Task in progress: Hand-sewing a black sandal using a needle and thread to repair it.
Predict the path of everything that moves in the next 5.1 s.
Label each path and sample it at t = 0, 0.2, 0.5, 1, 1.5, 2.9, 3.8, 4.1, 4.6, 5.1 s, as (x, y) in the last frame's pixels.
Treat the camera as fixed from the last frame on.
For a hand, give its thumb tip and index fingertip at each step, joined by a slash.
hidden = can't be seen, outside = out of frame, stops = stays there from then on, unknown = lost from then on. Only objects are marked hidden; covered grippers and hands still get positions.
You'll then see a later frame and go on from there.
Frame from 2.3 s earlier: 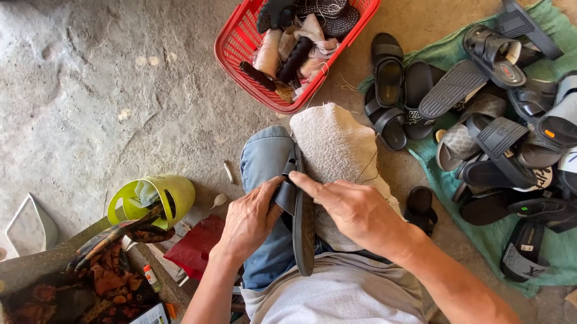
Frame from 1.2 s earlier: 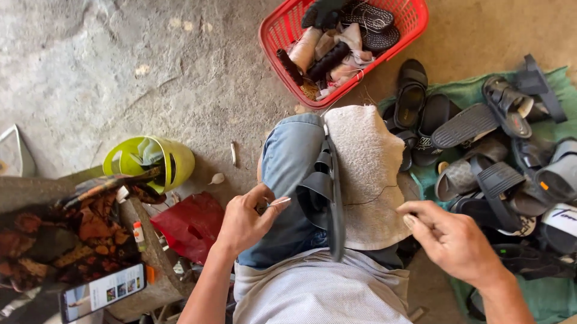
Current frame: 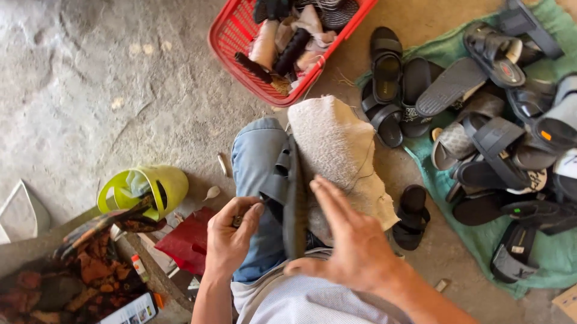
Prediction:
black strapped sandal: (288, 198) (297, 195) (275, 202) (270, 214) (294, 216) (335, 188) (339, 186) (338, 185) stops
wooden-handled sewing awl: (238, 220) (247, 216) (233, 227) (210, 246) (228, 237) (320, 201) (308, 212) (312, 203) (323, 214) (316, 222)
black sewing thread: (368, 162) (368, 162) (368, 162) (350, 200) (298, 245) (362, 181) stops
left hand: (260, 208)/(262, 208) (267, 206)/(270, 208) (254, 231)/(250, 242) (231, 257)/(235, 251) (246, 251)/(244, 248) (312, 196)/(302, 205) (308, 206)/(293, 226) (317, 207)/(298, 211) (309, 207)/(299, 214) (304, 209)/(301, 215)
right hand: (290, 270)/(313, 181) (311, 267)/(321, 189) (251, 275)/(283, 208) (237, 280)/(233, 248) (263, 279)/(260, 244) (345, 227)/(347, 242) (348, 222)/(356, 226) (347, 221)/(354, 227) (349, 223)/(354, 233) (354, 213)/(353, 225)

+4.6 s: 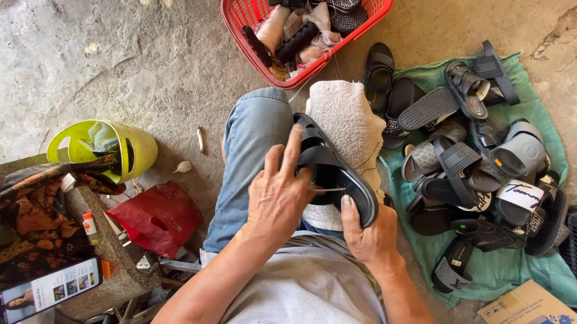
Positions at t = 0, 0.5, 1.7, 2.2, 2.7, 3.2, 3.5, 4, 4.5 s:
black strapped sandal: (334, 169) (333, 166) (347, 150) (356, 148) (323, 158) (305, 164) (305, 164) (308, 163) (326, 158)
wooden-handled sewing awl: (321, 190) (317, 194) (322, 150) (245, 236) (246, 218) (247, 205) (248, 198) (300, 180) (330, 190)
black sewing thread: (368, 162) (368, 162) hidden hidden (224, 179) (348, 162) (349, 157) hidden hidden
left hand: (307, 182)/(298, 187) (307, 180)/(303, 185) (332, 145)/(331, 145) (281, 242)/(264, 253) (2, 266)/(31, 281) (72, 160)/(82, 176) (261, 174)/(259, 165) (293, 177)/(293, 178) (324, 176)/(332, 162)
right hand: (345, 201)/(345, 213) (352, 192)/(346, 206) (356, 194)/(354, 204) (376, 188)/(367, 195) (330, 199)/(337, 198) (461, 169)/(459, 162) (378, 160)/(385, 145) (373, 207)/(352, 205) (353, 225)/(343, 168)

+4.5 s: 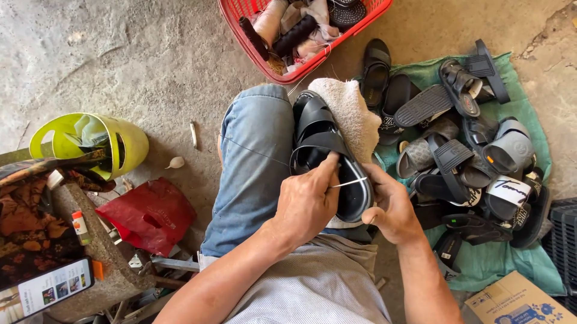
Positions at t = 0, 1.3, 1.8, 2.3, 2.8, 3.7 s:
black strapped sandal: (329, 153) (344, 183) (344, 183) (336, 185) (289, 185) (256, 186)
left hand: (331, 171)/(339, 157) (322, 211)/(342, 184) (323, 201)/(343, 174) (312, 194)/(330, 173) (280, 176)/(299, 167) (258, 160)/(267, 164)
right hand: (362, 220)/(348, 164) (393, 211)/(380, 189) (395, 207)/(376, 191) (365, 216)/(368, 185) (338, 216)/(338, 178) (386, 176)/(376, 166)

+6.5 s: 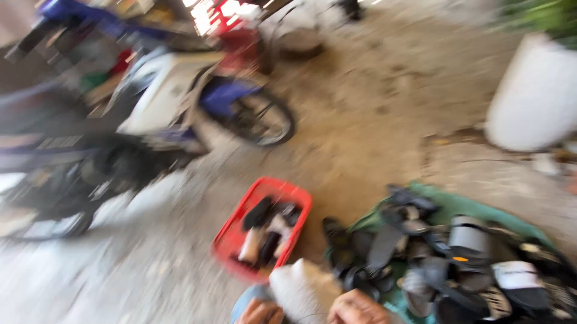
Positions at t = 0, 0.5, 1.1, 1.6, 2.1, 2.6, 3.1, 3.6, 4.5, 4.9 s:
black sewing thread: hidden hidden outside outside outside outside outside (329, 323) (328, 322) outside
left hand: (285, 306)/(285, 305) outside outside outside outside outside outside outside outside outside
right hand: (348, 305)/(338, 322) outside/(360, 316) (355, 311)/(351, 318) (350, 312)/(346, 318) (354, 310)/outside (351, 305)/(347, 315) (348, 308)/(343, 315) (350, 305)/(347, 317) (348, 305)/(344, 314) (340, 309)/(335, 312)

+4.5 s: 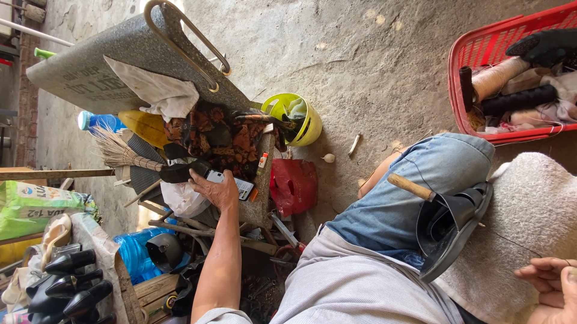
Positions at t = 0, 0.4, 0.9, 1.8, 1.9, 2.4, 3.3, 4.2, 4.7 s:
black strapped sandal: (453, 229) (453, 229) (453, 229) (453, 229) (453, 229) (467, 245) (463, 227) (485, 230) (506, 242)
wooden-handled sewing awl: (417, 189) (417, 189) (417, 189) (417, 189) (419, 202) (416, 195) (411, 185) (393, 194) (416, 206)
black sewing thread: (512, 242) (509, 240) (531, 258) (576, 269) (576, 269) (524, 281) outside (437, 192) hidden
left hand: (225, 171)/(190, 170) (226, 171)/(189, 172) (361, 182)/(362, 164) (432, 217)/(442, 196) (431, 222)/(439, 197) (443, 223)/(464, 209) (425, 205)/(421, 182) (405, 200)/(380, 202) (437, 211)/(441, 206)
right hand: (569, 271)/(545, 265) (567, 272)/(553, 263) outside outside (537, 289)/(572, 273) (540, 314)/(523, 307) (503, 244)/(493, 229) outside (526, 286)/(509, 267)

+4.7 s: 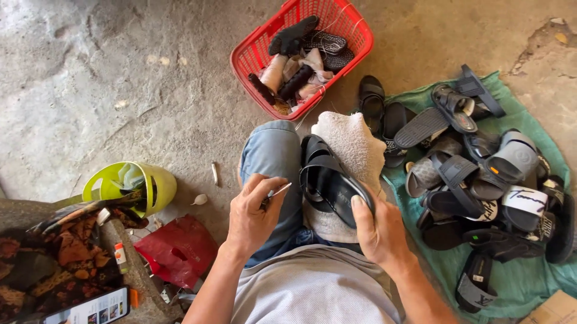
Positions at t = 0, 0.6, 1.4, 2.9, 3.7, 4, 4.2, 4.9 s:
black strapped sandal: (332, 180) (338, 181) (344, 183) (356, 176) (356, 179) (357, 181) stops
wooden-handled sewing awl: (273, 195) (313, 189) (332, 189) (311, 190) (311, 197) (311, 206) (313, 199) (304, 190)
left hand: (285, 189)/(285, 184) (315, 180)/(300, 196) (332, 181)/(326, 181) (325, 188)/(325, 186) (330, 197)/(323, 194) (336, 200)/(322, 213) (328, 184)/(314, 204) (323, 190)/(323, 192)
right hand: (357, 199)/(347, 193) (355, 204)/(351, 181) (365, 198)/(353, 179) (362, 195)/(356, 176) (360, 198)/(359, 180) stops

